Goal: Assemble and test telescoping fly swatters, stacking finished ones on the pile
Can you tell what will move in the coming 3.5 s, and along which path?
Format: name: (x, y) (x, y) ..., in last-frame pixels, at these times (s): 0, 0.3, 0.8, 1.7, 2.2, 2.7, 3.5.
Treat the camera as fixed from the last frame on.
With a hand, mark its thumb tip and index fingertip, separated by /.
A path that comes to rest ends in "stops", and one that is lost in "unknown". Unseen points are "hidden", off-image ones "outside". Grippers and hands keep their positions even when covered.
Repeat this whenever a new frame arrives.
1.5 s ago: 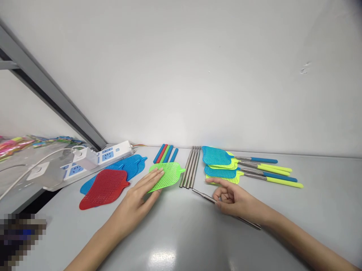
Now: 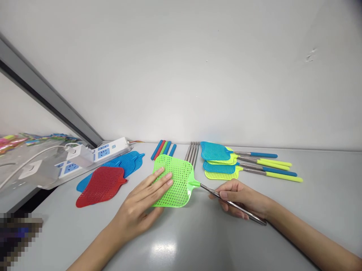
green fly swatter head: (174, 181) (174, 182) (171, 184) (170, 186) (172, 188) (172, 190) (168, 192)
left hand: (160, 201)/(174, 183) (160, 203)/(175, 184) (155, 220)/(161, 184) (147, 213)/(156, 178) (153, 212)/(156, 177) (156, 218)/(161, 180) (146, 183)/(152, 165)
right hand: (220, 193)/(215, 202) (221, 194)/(214, 202) (217, 198)/(214, 208) (218, 202)/(211, 209) (218, 202)/(214, 212) (218, 202)/(216, 213) (217, 204)/(212, 213)

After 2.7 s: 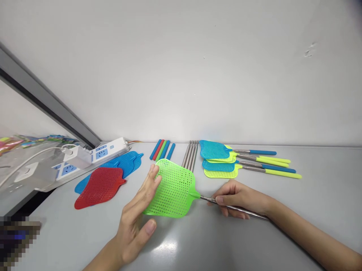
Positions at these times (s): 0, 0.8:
left hand: (155, 219)/(160, 180) (144, 184)/(150, 165)

